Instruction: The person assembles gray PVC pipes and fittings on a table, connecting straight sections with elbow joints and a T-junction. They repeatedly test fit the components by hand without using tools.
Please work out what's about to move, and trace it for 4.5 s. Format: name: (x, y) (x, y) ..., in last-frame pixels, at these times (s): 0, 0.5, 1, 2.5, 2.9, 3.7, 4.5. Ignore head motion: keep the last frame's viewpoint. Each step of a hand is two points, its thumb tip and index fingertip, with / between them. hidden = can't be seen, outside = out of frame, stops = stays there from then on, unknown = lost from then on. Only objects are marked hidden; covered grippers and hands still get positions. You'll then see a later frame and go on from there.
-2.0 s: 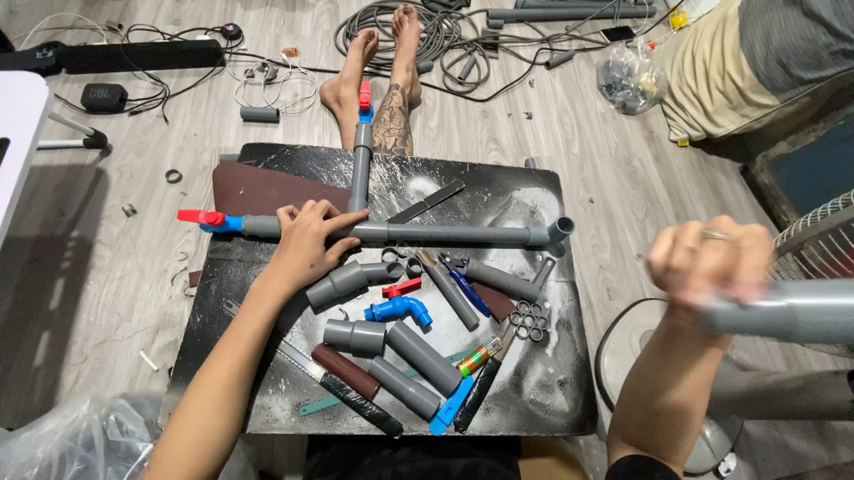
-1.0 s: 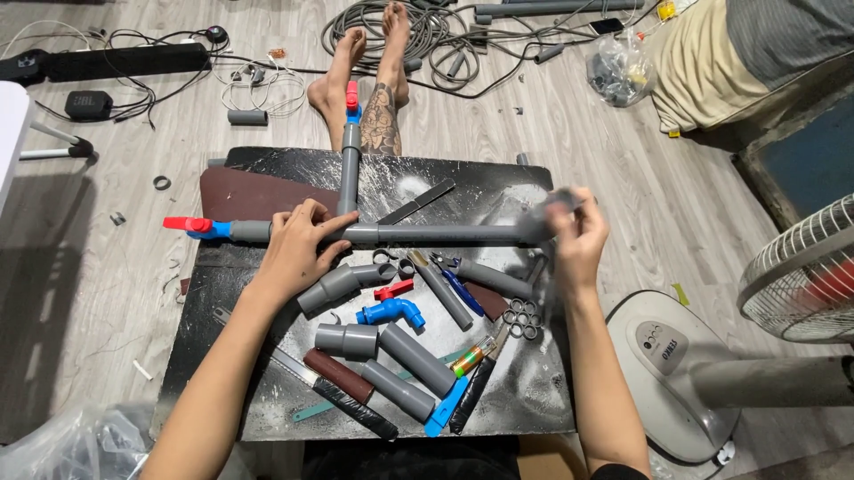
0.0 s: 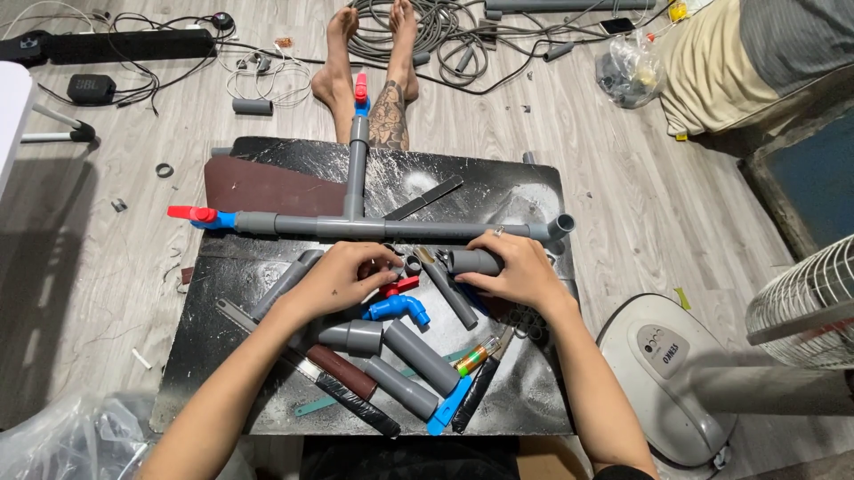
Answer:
gray PVC reducer coupling: (475, 263) (474, 261) (476, 259) (573, 265) (473, 266) (523, 206) (587, 212)
left hand: (391, 275)/(399, 265) (391, 280)/(397, 266) (391, 281)/(398, 265) (379, 280)/(388, 269) (379, 285)/(389, 277) (382, 290)/(390, 276) (384, 291)/(390, 280)
right hand: (459, 275)/(469, 249) (459, 275)/(468, 248) (461, 272)/(470, 246) (597, 268)/(558, 281) (461, 266)/(464, 265) (508, 206)/(518, 199) (565, 193)/(576, 204)

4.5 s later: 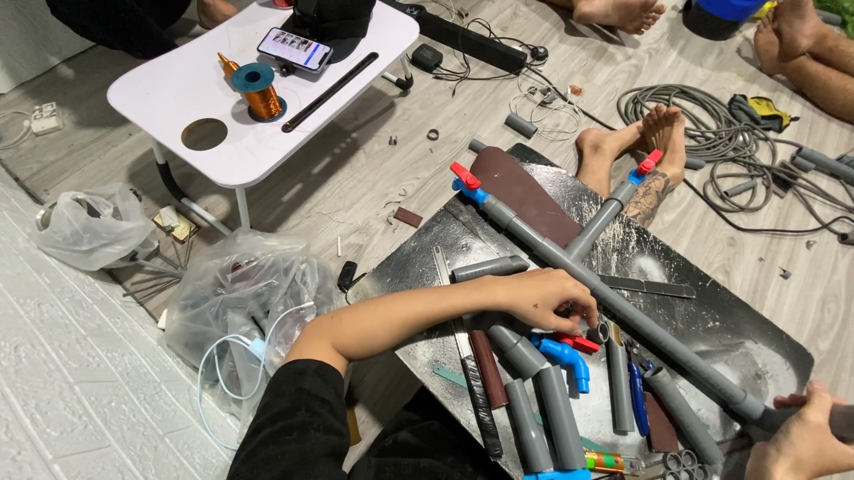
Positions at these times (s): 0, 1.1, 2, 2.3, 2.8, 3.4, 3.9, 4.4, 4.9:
gray PVC reducer coupling: (838, 423) (824, 424) (817, 420) (826, 427) (828, 421) (832, 412) outside outside (685, 365)
right hand: (818, 384)/(826, 404) (808, 399)/(798, 403) (790, 393)/(796, 399) (799, 394)/(834, 406) (788, 389)/(841, 406) (790, 379)/(836, 387) outside outside (665, 365)/(684, 332)

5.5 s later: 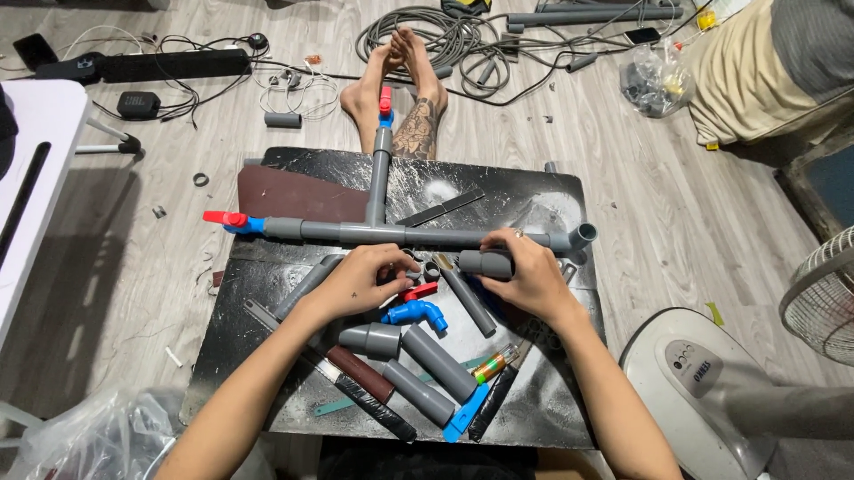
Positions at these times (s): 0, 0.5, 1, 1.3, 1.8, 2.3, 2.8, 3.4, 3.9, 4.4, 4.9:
gray PVC reducer coupling: (486, 264) (527, 227) (534, 225) (525, 235) (561, 219) (517, 248) (500, 261) (547, 161) (470, 266) (466, 266) (489, 252)
right hand: (482, 278)/(483, 244) (511, 239)/(533, 204) (526, 241)/(529, 213) (510, 247)/(517, 218) (567, 211)/(569, 185) (499, 254)/(507, 222) (490, 256)/(490, 234) (554, 160)/(542, 109) (468, 280)/(464, 250) (466, 277)/(459, 250) (486, 264)/(480, 236)

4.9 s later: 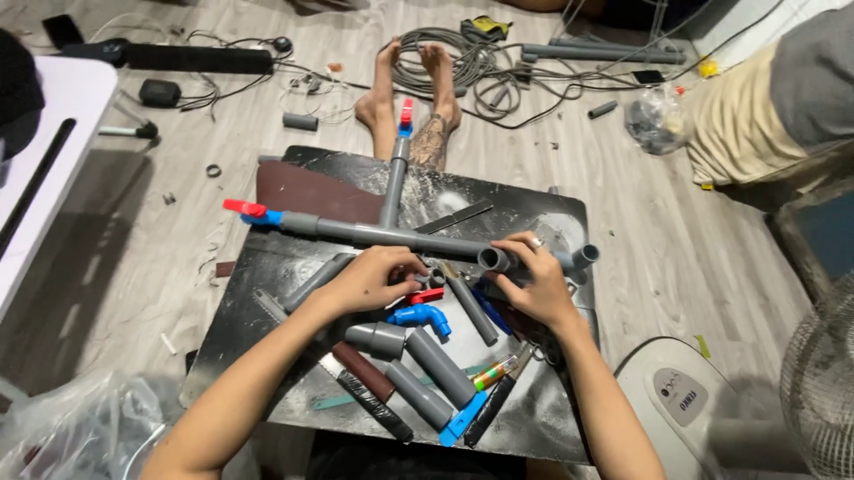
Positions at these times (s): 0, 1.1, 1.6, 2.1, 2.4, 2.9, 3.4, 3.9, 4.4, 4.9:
gray PVC reducer coupling: (499, 260) (457, 274) (470, 272) (466, 272) (463, 273) (460, 273) (458, 271) stops
left hand: (419, 287)/(421, 276) (414, 286)/(426, 262) (406, 293)/(410, 273) (407, 292)/(410, 276) (408, 292)/(410, 276) (408, 292)/(410, 276) (413, 291)/(411, 273) (402, 250)/(401, 250) (392, 248)/(395, 226) (384, 243)/(402, 227)
right hand: (494, 272)/(491, 244) (454, 283)/(455, 259) (466, 285)/(473, 256) (463, 284)/(470, 256) (461, 283)/(471, 257) (460, 284)/(459, 246) (455, 287)/(471, 239) (481, 271)/(484, 248) (480, 268)/(478, 253) (492, 264)/(495, 249)

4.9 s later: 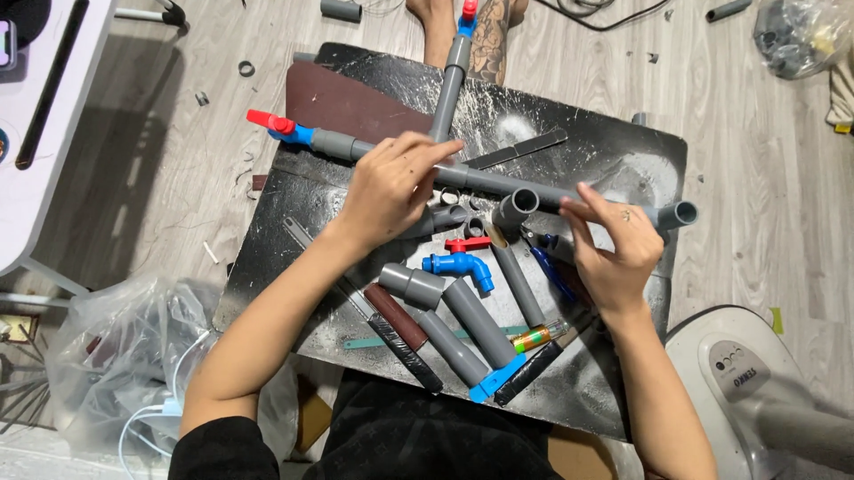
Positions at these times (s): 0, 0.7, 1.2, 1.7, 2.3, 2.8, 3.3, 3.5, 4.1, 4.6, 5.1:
gray PVC reducer coupling: (515, 209) (515, 209) (515, 209) (515, 209) (515, 209) (515, 209) (515, 209) (515, 209) (507, 208) (510, 209) (495, 229)
short gray PVC pipe with slanted end: (447, 217) (441, 221) (457, 191) (524, 224) (540, 247) (588, 221) (535, 198) (536, 194) (530, 192) (533, 192) (565, 222)
left hand: (434, 164)/(459, 146) (436, 232)/(427, 208) (455, 210)/(461, 183) (481, 224)/(493, 197) (468, 225)/(466, 224) (471, 224)/(474, 211) (464, 223)/(470, 211) (464, 223)/(470, 210) (463, 224)/(465, 215) (467, 224)/(472, 213) (495, 253)/(497, 202)
right hand: (566, 204)/(575, 185) (542, 222)/(539, 213) (544, 224)/(538, 215) (534, 235)/(538, 238) (536, 248)/(547, 247) (577, 223)/(586, 219) (555, 211)/(553, 199) (553, 202)/(559, 182) (525, 205)/(538, 172) (524, 201)/(539, 172) (554, 233)/(588, 228)

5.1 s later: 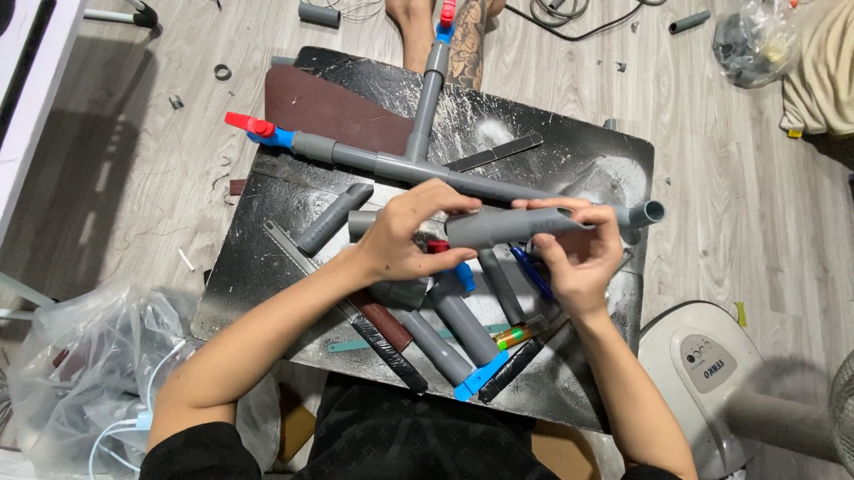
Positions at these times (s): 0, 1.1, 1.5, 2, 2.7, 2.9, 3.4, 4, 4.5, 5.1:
gray PVC reducer coupling: (478, 229) (472, 215) (470, 213) (466, 226) (463, 221) (454, 223) (444, 229) (444, 229) (441, 232) (407, 143)
short gray PVC pipe with slanted end: (544, 221) (532, 219) (530, 228) (525, 240) (530, 231) (521, 232) (504, 235) (507, 243) (502, 241) (466, 125)
left hand: (477, 253)/(479, 203) (470, 233)/(459, 224) (480, 234)/(478, 216) (483, 246)/(485, 227) (477, 235)/(477, 222) (471, 241)/(467, 228) (460, 255)/(460, 229) (458, 260)/(453, 237) (464, 260)/(462, 229) (404, 157)/(417, 141)
right hand: (534, 232)/(567, 227) (516, 230)/(520, 226) (513, 238)/(522, 249) (499, 249)/(510, 258) (521, 238)/(525, 261) (516, 241)/(523, 272) (502, 241)/(504, 273) (506, 245)/(500, 266) (503, 251)/(503, 275) outside/(565, 464)

